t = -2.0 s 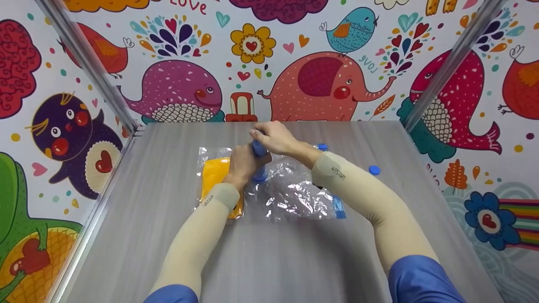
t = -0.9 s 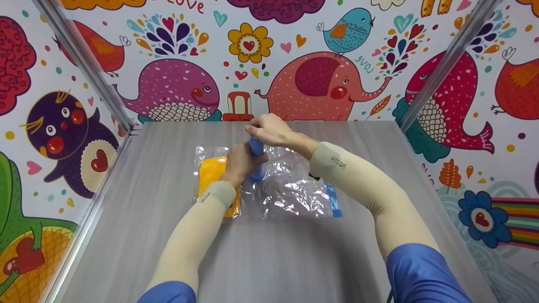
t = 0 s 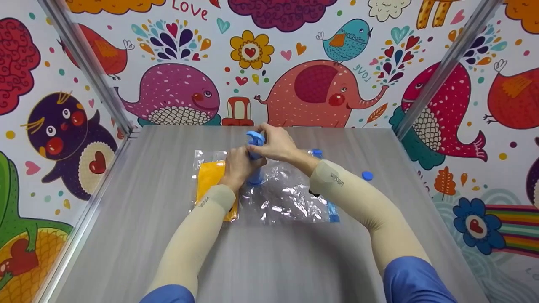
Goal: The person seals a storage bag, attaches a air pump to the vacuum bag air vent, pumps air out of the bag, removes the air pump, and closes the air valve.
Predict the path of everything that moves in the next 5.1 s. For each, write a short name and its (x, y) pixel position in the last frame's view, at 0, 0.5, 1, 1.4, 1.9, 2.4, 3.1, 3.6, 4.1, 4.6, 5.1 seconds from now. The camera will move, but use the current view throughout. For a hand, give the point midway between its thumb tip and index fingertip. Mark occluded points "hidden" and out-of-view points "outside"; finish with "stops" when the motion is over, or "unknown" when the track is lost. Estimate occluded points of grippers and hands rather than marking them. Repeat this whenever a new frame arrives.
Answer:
left hand: (260, 160) (258, 161) (235, 178) (235, 186) stops
right hand: (251, 146) (250, 151) (252, 152) (252, 151) (252, 151) (254, 153) (251, 152) (255, 157) (252, 156) stops

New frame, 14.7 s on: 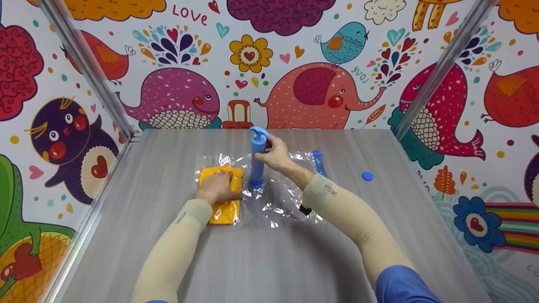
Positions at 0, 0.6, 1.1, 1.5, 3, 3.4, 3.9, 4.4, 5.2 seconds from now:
blue hand air pump: (258, 156) (265, 149) (283, 146) (302, 143) (342, 150) stops
right hand: (256, 151) (263, 143) (281, 141) (301, 139) (341, 143) (341, 148) (341, 155) (353, 159) (363, 175)

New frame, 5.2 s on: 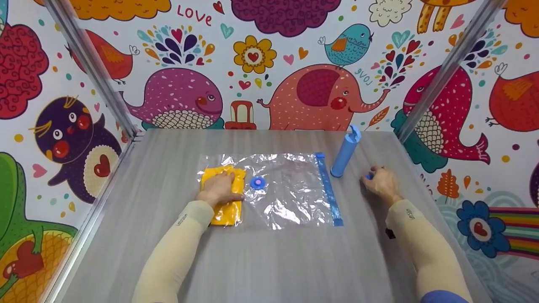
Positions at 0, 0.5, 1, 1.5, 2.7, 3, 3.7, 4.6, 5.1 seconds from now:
round blue valve cap: (370, 176) (368, 177) (368, 178) (367, 179) (341, 185) (331, 184) (321, 174) (295, 171) (283, 174)
right hand: (365, 178) (367, 180) (368, 182) (365, 183) (337, 190) (330, 188) (317, 179) (292, 177) (280, 179)

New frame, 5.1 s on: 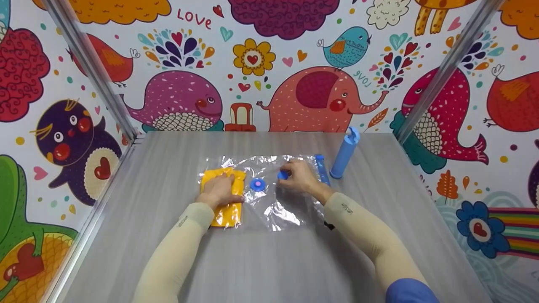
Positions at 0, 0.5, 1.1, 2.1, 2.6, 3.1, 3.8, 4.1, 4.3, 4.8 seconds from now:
round blue valve cap: (283, 175) (272, 177) (262, 182) (257, 184) stops
right hand: (280, 181) (269, 181) (259, 185) (256, 189) stops

